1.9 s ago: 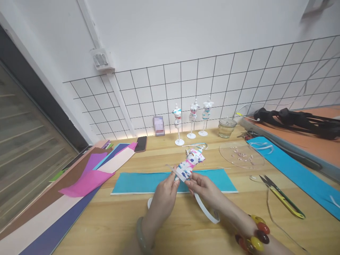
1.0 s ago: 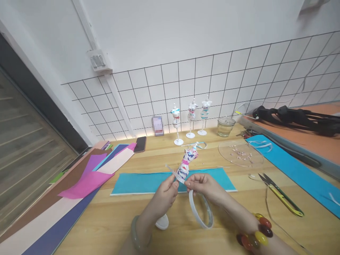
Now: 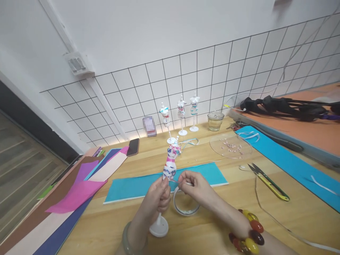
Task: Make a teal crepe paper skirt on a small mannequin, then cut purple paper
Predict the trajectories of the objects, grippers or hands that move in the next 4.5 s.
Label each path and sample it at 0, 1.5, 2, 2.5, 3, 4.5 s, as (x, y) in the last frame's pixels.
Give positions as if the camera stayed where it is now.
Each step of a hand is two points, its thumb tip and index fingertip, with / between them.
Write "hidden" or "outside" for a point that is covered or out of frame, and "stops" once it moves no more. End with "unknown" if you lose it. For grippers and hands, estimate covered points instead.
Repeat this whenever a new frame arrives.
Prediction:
small mannequin with pink patterned bodice: (169, 171) (173, 178) (172, 172) (176, 167) (173, 170) (171, 171)
roll of white double-sided tape: (186, 200) (181, 199) (188, 205) (185, 203) (188, 210) (185, 206)
left hand: (168, 177)/(167, 187) (165, 177)/(174, 189) (159, 177)/(164, 175) (177, 193)/(177, 176) (167, 181)/(170, 179) (166, 178)/(171, 183)
right hand: (179, 186)/(180, 185) (175, 189)/(168, 184) (174, 180)/(184, 188) (178, 173)/(183, 182) (174, 178)/(174, 184) (173, 180)/(181, 188)

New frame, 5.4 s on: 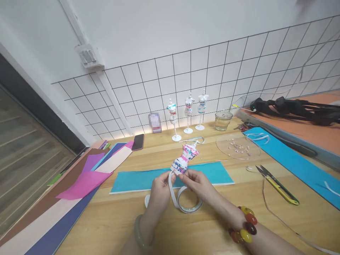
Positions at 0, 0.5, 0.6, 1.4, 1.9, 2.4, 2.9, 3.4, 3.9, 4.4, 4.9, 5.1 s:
small mannequin with pink patterned bodice: (179, 167) (181, 168) (178, 166) (172, 163) (173, 165) (167, 171) (163, 171) (166, 174) (164, 170) (164, 171) (170, 176) (173, 178)
roll of white double-sided tape: (189, 198) (182, 195) (182, 192) (173, 186) (174, 185) (169, 200) (175, 200) (177, 204) (175, 197) (175, 197) (175, 203) (177, 206)
yellow and black thread snips: (278, 186) (278, 186) (278, 186) (278, 186) (278, 186) (278, 186) (278, 186) (278, 186) (277, 181) (276, 176) (204, 185) (192, 189)
left hand: (175, 174)/(180, 172) (175, 175)/(173, 170) (173, 174)/(170, 168) (170, 172)/(171, 171) (172, 174)/(174, 177) (173, 182)/(174, 183) (176, 184)/(171, 187) (180, 187)/(177, 189) (178, 183)/(174, 185) (178, 184)/(174, 186) (184, 196)/(177, 195) (186, 201)/(179, 198)
right hand: (180, 175)/(188, 183) (180, 175)/(179, 173) (181, 172)/(181, 171) (179, 182)/(184, 185) (180, 185)/(185, 190) (178, 197)/(186, 200) (180, 186)/(187, 195) (179, 186)/(176, 181) (240, 170)/(238, 173) (283, 182)/(281, 186) (209, 188)/(212, 189) (197, 188)/(207, 193)

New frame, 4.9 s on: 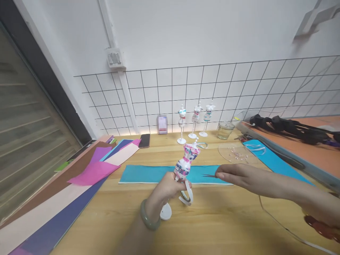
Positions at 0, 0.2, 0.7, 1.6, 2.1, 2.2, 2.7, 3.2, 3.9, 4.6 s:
small mannequin with pink patterned bodice: (182, 170) (185, 171) (186, 173) (183, 171) (178, 167) (177, 167) (178, 169) (178, 169) (170, 164) (169, 164)
roll of white double-sided tape: (186, 193) (188, 195) (188, 196) (186, 194) (191, 195) (192, 191) (194, 192) (194, 190) (209, 166) hidden
yellow and black thread snips: (216, 176) (206, 178) (203, 178) (198, 178) (262, 167) (276, 178) (279, 189) stops
left hand: (195, 187)/(188, 186) (197, 190)/(189, 188) (196, 193)/(192, 190) (196, 191)/(189, 186) (193, 184)/(188, 185) (192, 182)/(188, 184) (193, 185)/(191, 185) (192, 184)/(191, 185) (185, 170)/(185, 166) (181, 169)/(184, 168)
right hand: (220, 179)/(220, 182) (209, 178)/(215, 185) unknown

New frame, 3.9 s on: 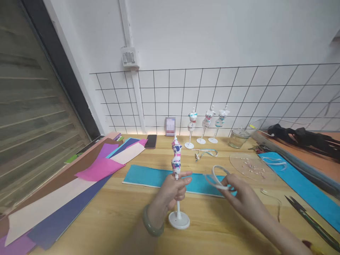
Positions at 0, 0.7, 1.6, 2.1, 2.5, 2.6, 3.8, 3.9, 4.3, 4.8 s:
small mannequin with pink patterned bodice: (177, 170) (176, 170) (176, 162) (178, 164) (179, 164) (179, 164) (180, 166) (180, 166) (182, 167) (182, 168)
roll of white double-sided tape: (221, 178) hidden (218, 162) stops
teal crepe paper strip with white edge: (184, 181) (184, 181) (184, 181) (189, 181) (188, 183) (188, 183) (294, 214) (315, 223) (295, 206) (286, 206)
left hand: (194, 180)/(193, 174) (189, 177)/(193, 176) (181, 170)/(178, 175) (180, 172)/(180, 175) (180, 172)/(181, 175) (181, 172)/(181, 176) (182, 179)/(183, 174) (182, 178)/(183, 173) (187, 180)/(185, 174) (194, 184)/(190, 173)

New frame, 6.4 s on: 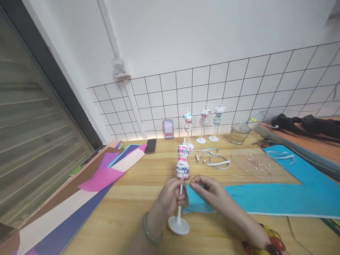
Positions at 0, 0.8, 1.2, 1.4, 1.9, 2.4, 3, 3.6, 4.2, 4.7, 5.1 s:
small mannequin with pink patterned bodice: (183, 172) (187, 171) (188, 172) (188, 171) (189, 172) (190, 173) (189, 173) (189, 174) (188, 175) (184, 173) (184, 172)
teal crepe paper strip with white edge: (260, 200) (263, 199) (264, 199) stops
left hand: (184, 180)/(187, 186) (187, 178)/(190, 185) (187, 178)/(191, 184) (195, 186)/(196, 180) (197, 187)/(197, 179) (198, 187)/(199, 178) (190, 180)/(196, 186) (183, 176)/(181, 165) (190, 183)/(181, 166) (186, 182)/(178, 164) (186, 182)/(179, 165)
right hand: (191, 184)/(190, 188) (192, 179)/(194, 181) (192, 179)/(194, 181) (192, 178)/(194, 180) (193, 177)/(195, 180) (193, 177)/(195, 180) (193, 177)/(196, 180) (192, 179)/(190, 176) (192, 181)/(188, 174) (195, 182)/(192, 185) (193, 185)/(189, 185)

